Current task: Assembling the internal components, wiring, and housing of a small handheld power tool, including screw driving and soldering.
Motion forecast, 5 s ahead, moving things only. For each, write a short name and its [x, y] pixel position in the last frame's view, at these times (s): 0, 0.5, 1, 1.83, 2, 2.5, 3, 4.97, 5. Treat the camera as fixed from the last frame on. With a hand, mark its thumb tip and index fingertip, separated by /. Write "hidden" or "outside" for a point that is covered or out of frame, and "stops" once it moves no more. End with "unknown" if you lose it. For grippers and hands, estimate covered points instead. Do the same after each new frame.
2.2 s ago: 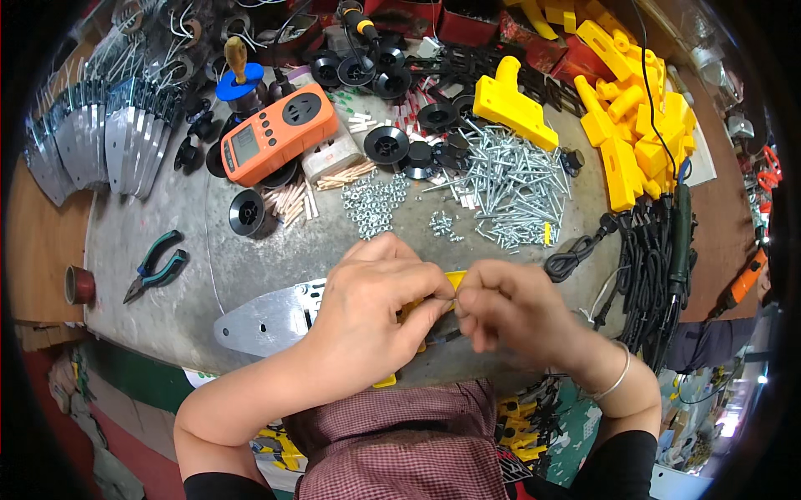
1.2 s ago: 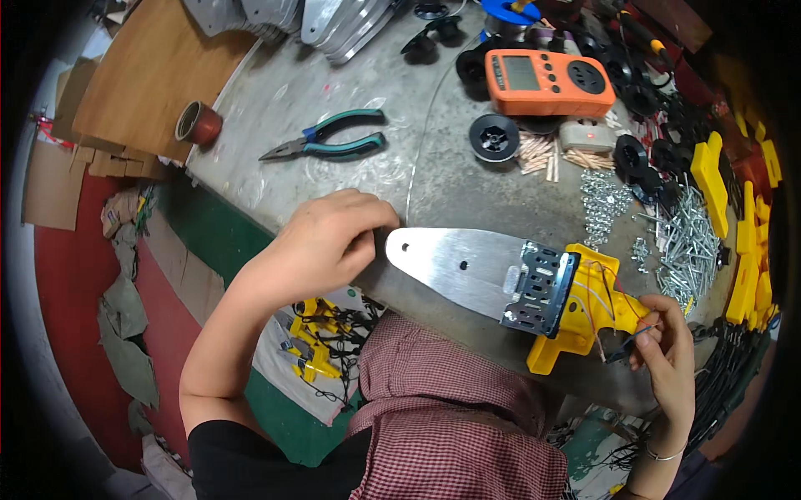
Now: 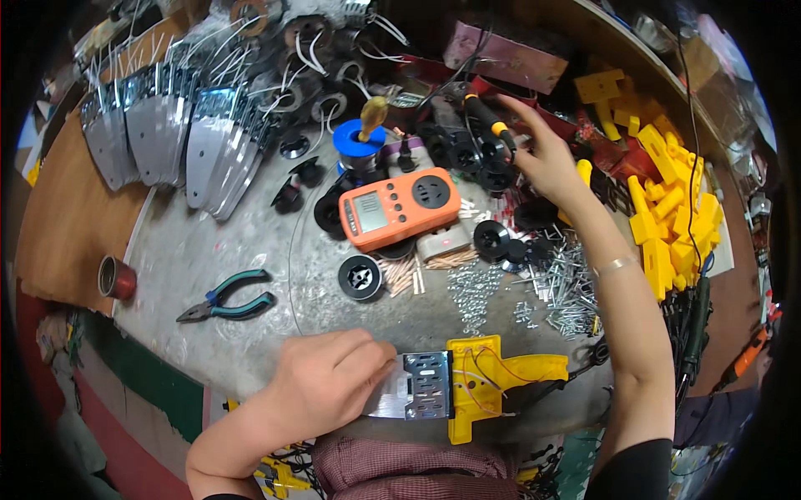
black and orange soldering iron: [492, 122] [675, 235] [673, 367] [668, 347] [668, 350] [681, 330] [676, 325] [677, 258] [677, 259]
thin silver solder wire: [292, 300] [480, 413] [511, 393] [540, 370] [542, 372] [422, 334] hidden hidden hidden
left hand: [378, 364]/[379, 357] [411, 421]/[431, 394] [511, 360]/[535, 350] [519, 355]/[533, 339] [517, 359]/[533, 342] [458, 364]/[488, 350] [409, 346]/[421, 331] [719, 403]/[742, 374] [720, 399]/[743, 369]
right hand: [508, 150]/[504, 100] [680, 206]/[675, 173] [676, 315]/[660, 288] [670, 307]/[658, 287] [671, 310]/[658, 289] [691, 286]/[674, 273] [634, 315]/[622, 301] [647, 230]/[636, 219] [647, 231]/[636, 220]

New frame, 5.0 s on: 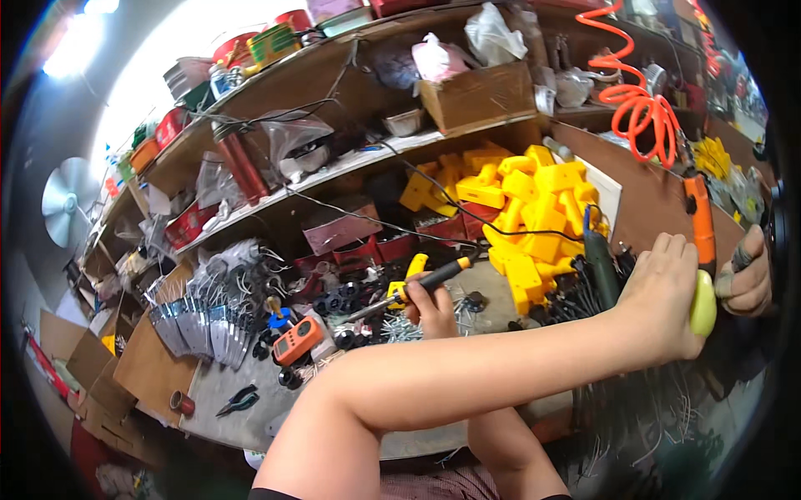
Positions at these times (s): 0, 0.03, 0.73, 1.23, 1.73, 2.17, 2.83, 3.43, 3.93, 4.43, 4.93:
black and orange soldering iron: [419, 285] [417, 286] [458, 290] [448, 300] [443, 302] [461, 295] [387, 353] [381, 362] [381, 363] [377, 366] [367, 366]
yellow-green round fruit: [702, 304] [698, 302] [365, 146] [393, 135] [386, 136] hidden hidden hidden hidden hidden hidden
thin silver solder wire: hidden hidden hidden hidden hidden hidden [340, 412] [343, 406] [339, 403] [322, 407] [329, 414]
left hand: [685, 329]/[688, 267] [679, 324]/[681, 262] [375, 144]/[351, 146] [401, 136]/[381, 137] [388, 149]/[367, 135] [279, 336]/[287, 326] [328, 416]/[331, 407] [335, 410]/[333, 400] [331, 408]/[328, 398] [312, 412]/[311, 403] [321, 417]/[320, 408]
right hand: [412, 282]/[410, 280] [411, 283]/[410, 281] [441, 291]/[453, 281] [430, 300]/[439, 298] [433, 301]/[435, 302] [459, 277]/[457, 280] [378, 338]/[389, 341] [369, 349]/[388, 347] [368, 349]/[390, 346] [363, 357]/[388, 351] [354, 351]/[374, 349]

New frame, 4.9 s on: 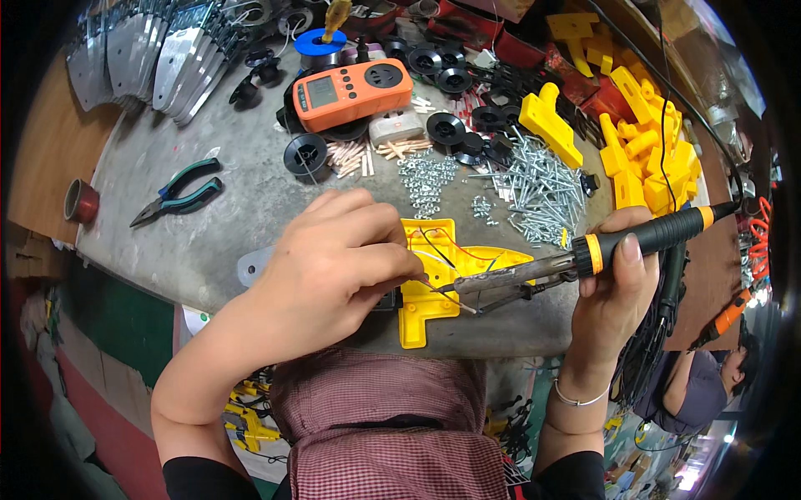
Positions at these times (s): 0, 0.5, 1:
thin silver solder wire: [427, 285] [431, 287] [303, 186]
left hand: [391, 281]/[411, 270] [400, 282]/[420, 271] [284, 204]/[290, 191]

